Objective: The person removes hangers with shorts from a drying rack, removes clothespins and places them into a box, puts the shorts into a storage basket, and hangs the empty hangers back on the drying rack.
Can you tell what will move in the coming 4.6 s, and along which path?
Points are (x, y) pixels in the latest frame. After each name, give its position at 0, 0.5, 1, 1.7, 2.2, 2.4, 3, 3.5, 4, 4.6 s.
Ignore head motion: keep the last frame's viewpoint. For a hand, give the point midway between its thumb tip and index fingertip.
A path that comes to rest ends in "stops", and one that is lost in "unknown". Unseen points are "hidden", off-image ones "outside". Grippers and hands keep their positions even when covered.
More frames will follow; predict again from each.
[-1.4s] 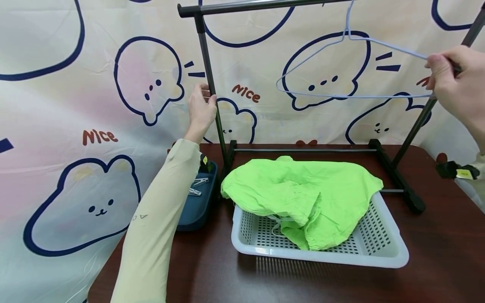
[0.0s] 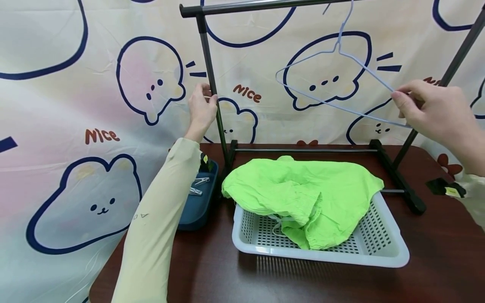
left hand: (209, 91) (205, 94) (211, 101) (224, 121) (229, 136) (232, 143) (238, 157) (241, 166) (239, 169) (239, 165)
right hand: (391, 98) (406, 98) (401, 111) (366, 140) (353, 151) (351, 156) (350, 161) (353, 164) (359, 170) (359, 167)

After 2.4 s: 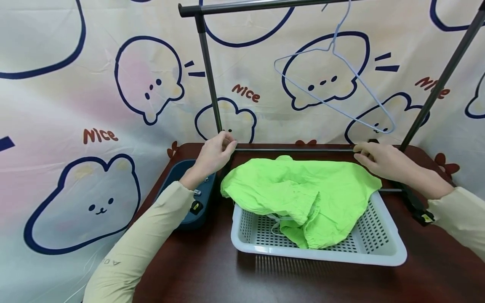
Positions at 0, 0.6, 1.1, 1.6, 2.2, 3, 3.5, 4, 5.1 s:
left hand: (231, 143) (237, 157) (239, 166) (238, 169) (238, 165) (241, 159) (245, 158) (253, 155) (276, 182)
right hand: (349, 155) (348, 161) (351, 164) (357, 170) (357, 166) (355, 166) (354, 165) (354, 163) (353, 191)

